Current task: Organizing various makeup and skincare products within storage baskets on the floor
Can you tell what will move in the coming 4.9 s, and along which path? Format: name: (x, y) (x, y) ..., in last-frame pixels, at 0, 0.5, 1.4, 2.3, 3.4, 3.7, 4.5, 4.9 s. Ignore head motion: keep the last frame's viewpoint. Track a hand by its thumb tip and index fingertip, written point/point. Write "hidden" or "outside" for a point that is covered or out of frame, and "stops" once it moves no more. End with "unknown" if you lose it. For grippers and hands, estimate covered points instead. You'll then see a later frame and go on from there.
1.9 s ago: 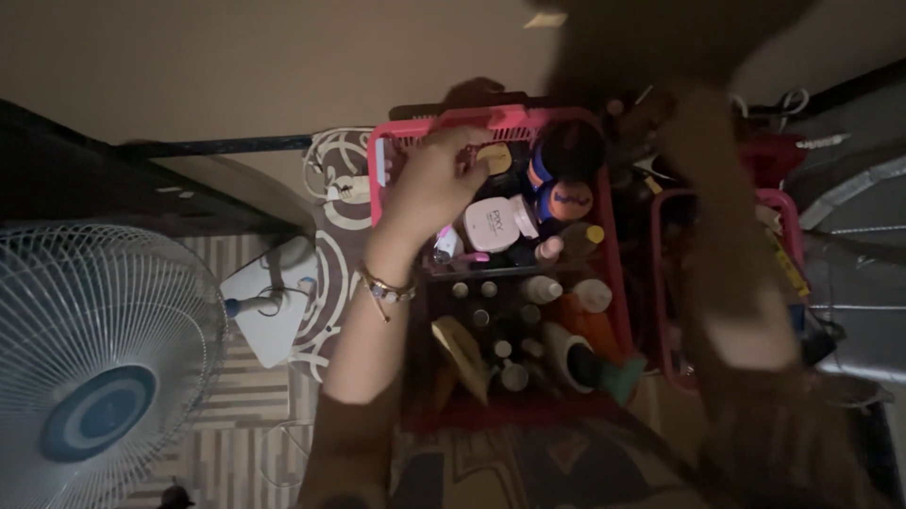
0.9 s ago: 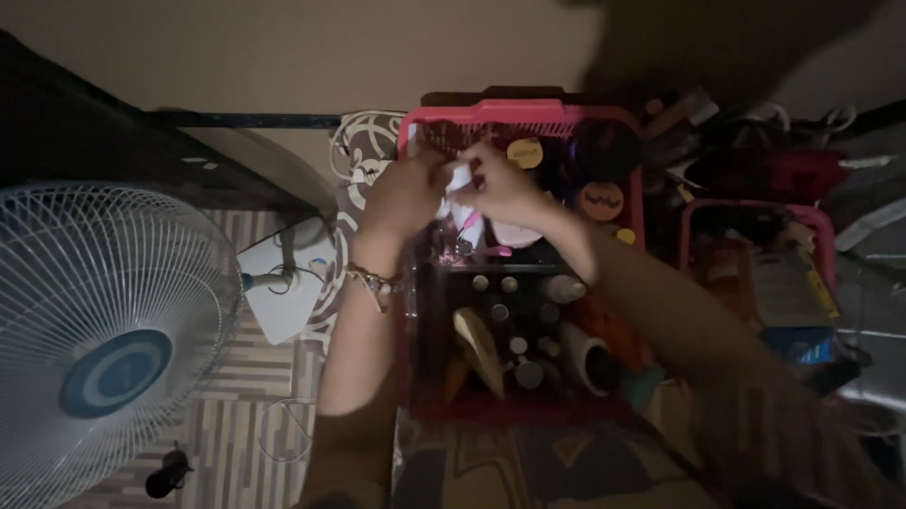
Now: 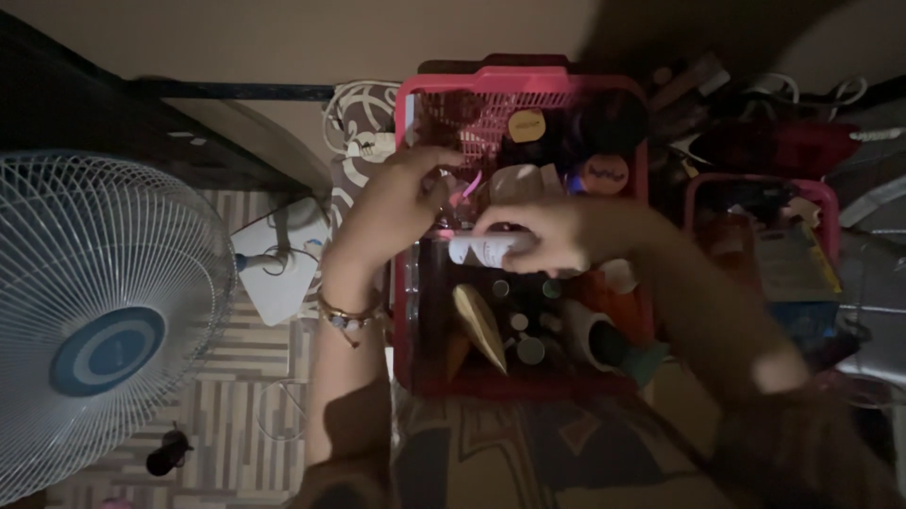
white cosmetic tube: (488, 249) (457, 262) (459, 273) stops
thin pink makeup applicator: (471, 187) (471, 187) (471, 191) (571, 79) hidden hidden hidden (699, 100)
left hand: (443, 186)/(458, 159) (453, 204)/(467, 181) (442, 155)/(450, 137) (472, 107)/(481, 88) (507, 97)/(519, 77) (503, 103)/(516, 81) (441, 112)/(451, 94) (422, 115)/(431, 99)
right hand: (516, 274)/(481, 241) (488, 276)/(475, 275) (479, 184)/(465, 175) (589, 123)/(586, 93) (747, 85)/(753, 76) (690, 64)/(727, 32) (655, 96)/(710, 75) (474, 158)/(455, 125)

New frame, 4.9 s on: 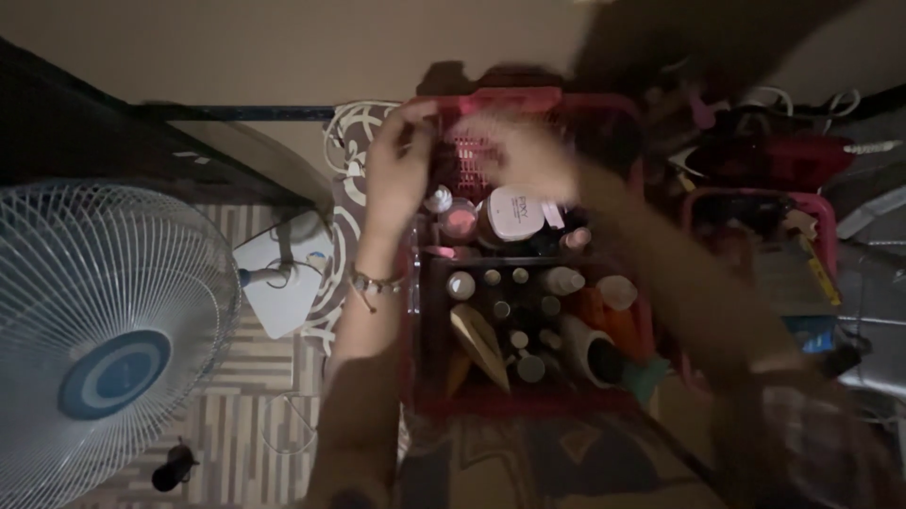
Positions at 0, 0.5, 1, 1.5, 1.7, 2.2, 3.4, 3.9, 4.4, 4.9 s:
black powder brush with pink bristles: hidden hidden (519, 107) (425, 122) (428, 128) (432, 135) (450, 124) (449, 126) (445, 137) (445, 140)
small dark glossy jar: hidden hidden hidden hidden hidden (535, 156) (479, 142) (479, 147) (473, 142) hidden
small round jar with grey lid: hidden hidden hidden hidden hidden hidden hidden (501, 115) (490, 122) (478, 133)
left hand: (424, 124)/(432, 109) (398, 129)/(407, 114) (536, 140)/(517, 81) (449, 136)/(440, 122) (450, 145)/(445, 130) (453, 149)/(444, 123) (478, 132)/(473, 128) (467, 135)/(483, 139) (458, 121)/(472, 130) (448, 118)/(468, 124)
right hand: (475, 166)/(456, 134) (453, 159)/(437, 144) (557, 75)/(550, 57) (521, 162)/(495, 149) (530, 156)/(501, 151) (549, 170)/(537, 157) (547, 146)/(546, 146) (504, 147)/(517, 116) (490, 156)/(491, 103) (480, 158)/(467, 110)

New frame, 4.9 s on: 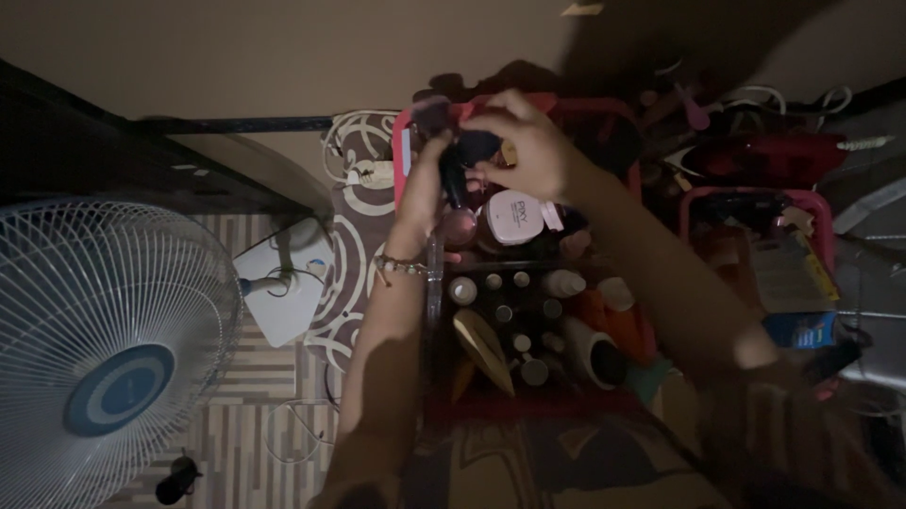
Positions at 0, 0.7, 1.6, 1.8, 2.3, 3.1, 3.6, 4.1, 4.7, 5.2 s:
small round jar with grey lid: (478, 146) (478, 144) (480, 150) (479, 150) (458, 148) (462, 150) (459, 149) (459, 151) (466, 158) (480, 168)
round black compact: hidden hidden hidden (591, 137) (515, 152) (514, 162) (514, 162) (514, 162) (514, 162) hidden
left hand: (447, 132)/(467, 135) (469, 137)/(462, 127) (462, 136)/(480, 131) (464, 136)/(480, 135) (441, 136)/(461, 137) (444, 137)/(455, 135) (442, 138)/(451, 134) (443, 140)/(450, 132) (452, 145)/(460, 144) (457, 151)/(482, 156)
right hand: (482, 171)/(467, 124) (519, 159)/(503, 147) (555, 159)/(554, 106) (589, 184)/(582, 105) (512, 187)/(500, 127) (534, 219)/(542, 193) (530, 215)/(510, 190) (555, 171)/(546, 154) (529, 172)/(528, 173) (494, 193)/(480, 142)

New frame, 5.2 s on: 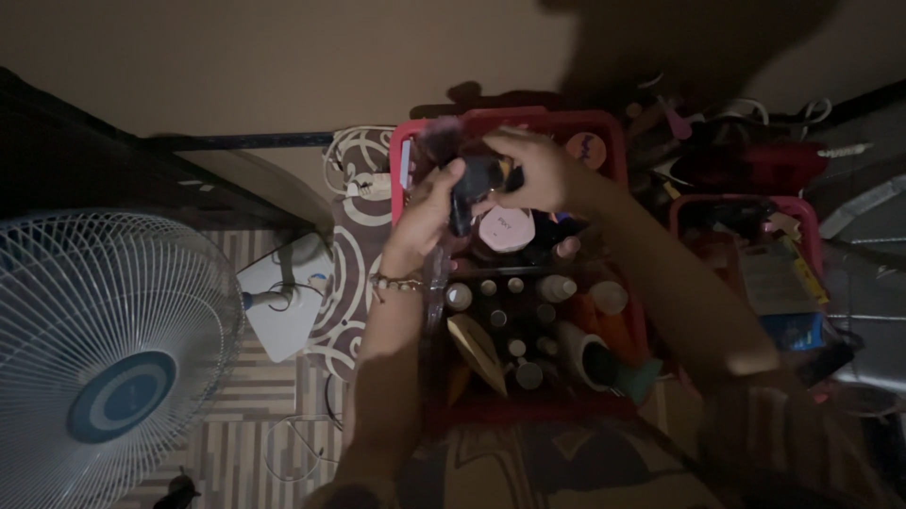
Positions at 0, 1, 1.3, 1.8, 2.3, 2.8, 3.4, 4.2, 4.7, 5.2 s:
black powder brush with pink bristles: (452, 175) (419, 174) (416, 171) (405, 172) (402, 181) (422, 160) (431, 168) (402, 169) (385, 176) (381, 183)
small round jar with grey lid: (478, 175) (440, 160) (439, 157) (428, 156) (427, 167) (451, 151) (460, 160) (430, 160) (415, 166) (412, 171)
bottle with square gold cap: (504, 171) hidden hidden hidden (463, 200) (472, 191) stops
left hand: (456, 159)/(480, 163) (424, 150)/(445, 151) (422, 148)/(440, 152) (407, 146)/(424, 147) (411, 156)/(424, 157) (436, 138)/(445, 139) (448, 147)/(457, 155) (415, 149)/(430, 154) (398, 155)/(412, 158) (396, 159)/(413, 165)
right hand: (493, 199)/(477, 151) (482, 192)/(481, 179) (491, 177)/(490, 173) (527, 191)/(524, 156) (481, 218)/(470, 196) (620, 142)/(630, 122) (653, 173)/(672, 161) (477, 179)/(485, 136) (454, 211)/(463, 198) (448, 220)/(427, 196)

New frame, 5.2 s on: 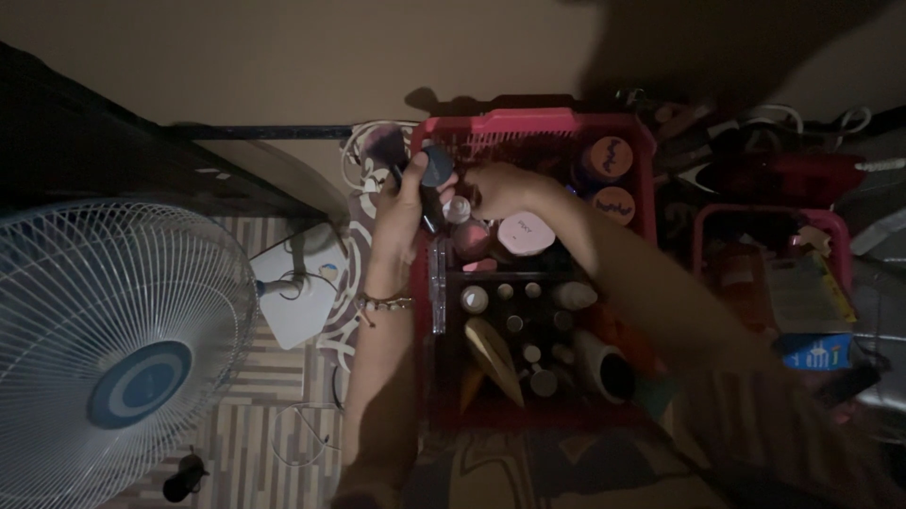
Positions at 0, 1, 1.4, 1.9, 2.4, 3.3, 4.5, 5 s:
black powder brush with pink bristles: (402, 177) (384, 175) (384, 177) (384, 182) (392, 192) (406, 179) stops
small round jar with grey lid: (433, 165) (411, 164) (414, 167) (416, 176) (427, 186) (447, 190) stops
small bottle with round silver cap: (457, 209) (457, 209) (457, 209) (455, 205) (464, 189) stops
left hand: (418, 154)/(434, 160) (396, 154)/(412, 156) (401, 157)/(414, 158) (404, 166)/(417, 170) (411, 177)/(420, 180) (437, 181)/(432, 175) (445, 180)/(445, 182) (444, 180)/(445, 183)
right hand: (466, 216)/(445, 191) (480, 241)/(492, 227) (470, 259)/(495, 234) (464, 233)/(461, 226) (470, 241)/(468, 239) (469, 200)/(470, 188) (761, 82)/(773, 80) (818, 85)/(865, 39)

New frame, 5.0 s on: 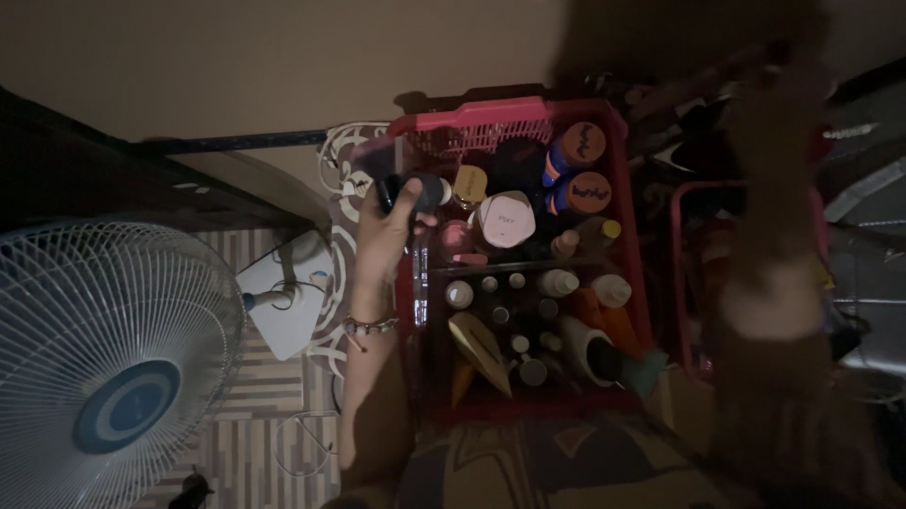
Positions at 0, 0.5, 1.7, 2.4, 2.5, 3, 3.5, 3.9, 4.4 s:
black powder brush with pink bristles: (384, 184) (388, 179) (371, 184) (366, 188) stops
small round jar with grey lid: (425, 191) (431, 191) (414, 194) (407, 194) stops
long pale pink stick: (694, 85) (698, 85) (676, 104) stops
left hand: (414, 181)/(417, 184) (418, 178)/(416, 180) (403, 183)/(400, 182) (399, 187)/(394, 187) (399, 187)/(392, 185) (400, 187)/(394, 182) (398, 186)/(393, 181) (400, 186)/(394, 184) (395, 188)/(390, 188)
right hand: (771, 65)/(811, 17) (723, 77)/(739, 56) (444, 240)/(440, 240) (445, 247)/(432, 238) (456, 240)/(442, 246) (458, 226)/(429, 228) (446, 234)/(441, 228) (437, 240)/(428, 234) (446, 244)/(450, 237)

